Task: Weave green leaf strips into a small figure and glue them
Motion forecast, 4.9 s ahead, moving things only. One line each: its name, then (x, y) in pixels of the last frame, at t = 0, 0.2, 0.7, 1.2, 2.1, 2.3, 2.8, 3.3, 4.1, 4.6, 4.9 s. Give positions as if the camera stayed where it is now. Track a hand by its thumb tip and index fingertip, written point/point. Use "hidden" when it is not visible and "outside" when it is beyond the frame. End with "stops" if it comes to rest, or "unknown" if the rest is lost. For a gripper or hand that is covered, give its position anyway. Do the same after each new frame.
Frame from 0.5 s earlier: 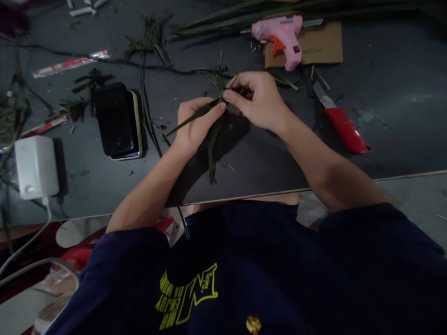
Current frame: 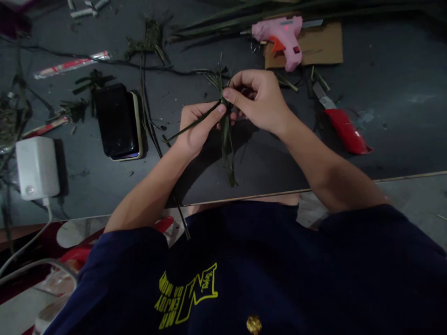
woven green leaf figure: (224, 108) (236, 113) (227, 116) (226, 115) (218, 114) (220, 115) (229, 121) (222, 112) (220, 115) (228, 115) (224, 116)
left hand: (228, 103)/(235, 112) (231, 134)/(240, 110) (238, 113)/(228, 116) (224, 104)/(221, 114) (220, 89)/(217, 114) (224, 90)/(218, 118) (246, 126)/(237, 127) (235, 109)/(231, 119) (222, 99)/(220, 118) (230, 102)/(233, 120) (234, 108)/(231, 116)
right hand: (212, 95)/(228, 98) (228, 94)/(234, 102) (221, 106)/(229, 110) (223, 107)/(231, 110) (218, 107)/(224, 106) (218, 111)/(220, 106) (231, 125)/(234, 116) (224, 112)/(230, 108) (222, 112)/(228, 117) (219, 104)/(230, 107) (220, 105)/(231, 107)

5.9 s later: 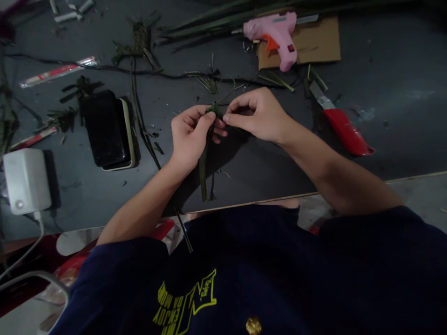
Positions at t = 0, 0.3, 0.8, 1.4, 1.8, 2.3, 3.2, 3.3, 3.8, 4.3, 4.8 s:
woven green leaf figure: (214, 117) (219, 122) (231, 127) (220, 121) (222, 118) (225, 122) (224, 113) (223, 115) (230, 117) (217, 117) (216, 119)
left hand: (219, 105)/(218, 120) (231, 112)/(229, 121) (222, 110)/(226, 129) (229, 118)/(221, 125) (225, 119)/(224, 125) (234, 126)/(225, 129) (223, 117)/(222, 107) (220, 113)/(221, 105) (214, 108)/(217, 110) (202, 100)/(217, 108) (226, 118)/(216, 111)
right hand: (219, 119)/(226, 122) (212, 116)/(223, 110) (218, 113)/(222, 115) (214, 114)/(221, 110) (213, 119)/(224, 111) (220, 120)/(222, 113) (222, 96)/(223, 91) (220, 100)/(226, 99) (220, 105)/(228, 106) (218, 105)/(224, 110) (217, 110)/(225, 113)

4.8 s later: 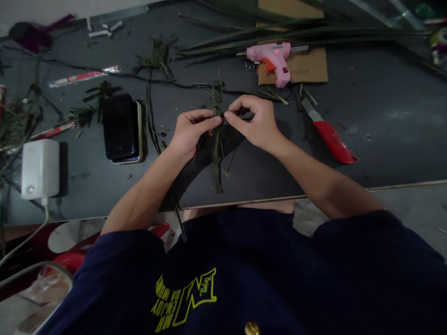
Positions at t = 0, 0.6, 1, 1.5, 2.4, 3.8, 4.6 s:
woven green leaf figure: (219, 123) (226, 126) (224, 126) (224, 125) (224, 127) (215, 127) (208, 118)
left hand: (227, 122)/(219, 116) (233, 138)/(227, 119) (233, 135)/(229, 116) (233, 134)/(228, 116) (229, 129)/(225, 120) (217, 110)/(209, 123) (207, 100)/(201, 111)
right hand: (220, 116)/(227, 119) (222, 116)/(230, 116) (221, 114)/(229, 117) (219, 114)/(228, 116) (220, 121)/(227, 119) (215, 136)/(226, 137) (208, 145)/(219, 141)

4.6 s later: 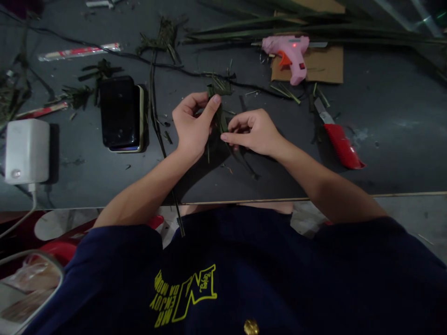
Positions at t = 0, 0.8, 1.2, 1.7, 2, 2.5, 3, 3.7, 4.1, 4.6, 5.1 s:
woven green leaf figure: (218, 110) (212, 104) (211, 103) (207, 100) (203, 100) (207, 102) (204, 101) (203, 99) (204, 95) (219, 99) (234, 123)
left hand: (220, 90)/(211, 102) (212, 87)/(202, 94) (206, 84)/(200, 92) (202, 81)/(194, 92) (195, 79)/(188, 89) (198, 80)/(193, 92) (197, 76)/(186, 90) (194, 74)/(188, 87) (194, 75)/(197, 88) (231, 112)/(229, 106) (241, 119)/(237, 124)
right hand: (217, 140)/(227, 136) (216, 144)/(228, 141) (218, 144)/(233, 142) (221, 135)/(227, 130) (216, 142)/(225, 134) (221, 142)/(229, 140) (224, 136)/(238, 141) (218, 140)/(229, 141) (224, 136)/(236, 134) (243, 93)/(254, 115) (227, 109)/(234, 105)

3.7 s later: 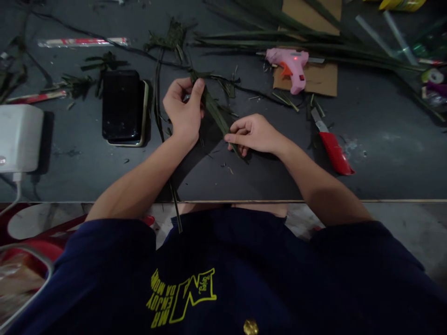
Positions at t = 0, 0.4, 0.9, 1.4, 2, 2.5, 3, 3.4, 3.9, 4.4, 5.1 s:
woven green leaf figure: (208, 99) (210, 96) (225, 100) (238, 124) (230, 120) (235, 124) (235, 126) (238, 126) (238, 125) (233, 122) (227, 124)
left hand: (202, 75)/(194, 86) (203, 75)/(203, 88) (237, 113)/(234, 108) (246, 120)/(240, 126) (236, 111)/(233, 114) (243, 109)/(232, 121) (238, 106)/(229, 115) (242, 109)/(229, 118) (246, 117)/(235, 125) (240, 121)/(235, 112) (233, 112)/(227, 115)
right hand: (220, 139)/(231, 141) (226, 137)/(238, 135) (249, 96)/(257, 118) (231, 110)/(238, 107) (234, 117)/(235, 101) (238, 114)/(240, 98) (231, 119)/(236, 126) (230, 123)/(238, 126) (237, 112)/(238, 115) (233, 118)/(237, 118) (232, 116)/(237, 120)

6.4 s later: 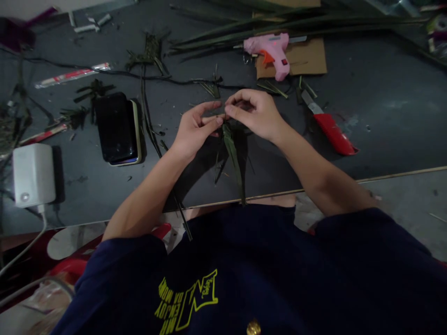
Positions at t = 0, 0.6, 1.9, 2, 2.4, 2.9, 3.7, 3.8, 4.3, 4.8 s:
woven green leaf figure: (227, 128) (228, 121) (215, 125) (217, 120) (238, 101) (224, 113) (221, 110) (219, 111) (226, 121) (224, 121)
left hand: (229, 118)/(221, 104) (222, 112)/(220, 118) (209, 104)/(208, 114) (198, 87)/(210, 109) (174, 77)/(218, 102) (218, 104)/(216, 101) (211, 99)/(215, 102) (213, 99)/(214, 100) (214, 106)/(217, 114) (229, 112)/(224, 109)
right hand: (217, 113)/(224, 111) (225, 108)/(229, 113) (223, 127)/(213, 121) (227, 121)/(217, 115) (249, 102)/(235, 91) (231, 117)/(218, 110) (231, 112)/(221, 97) (233, 96)/(226, 86) (221, 108)/(227, 115) (221, 116)/(220, 110)

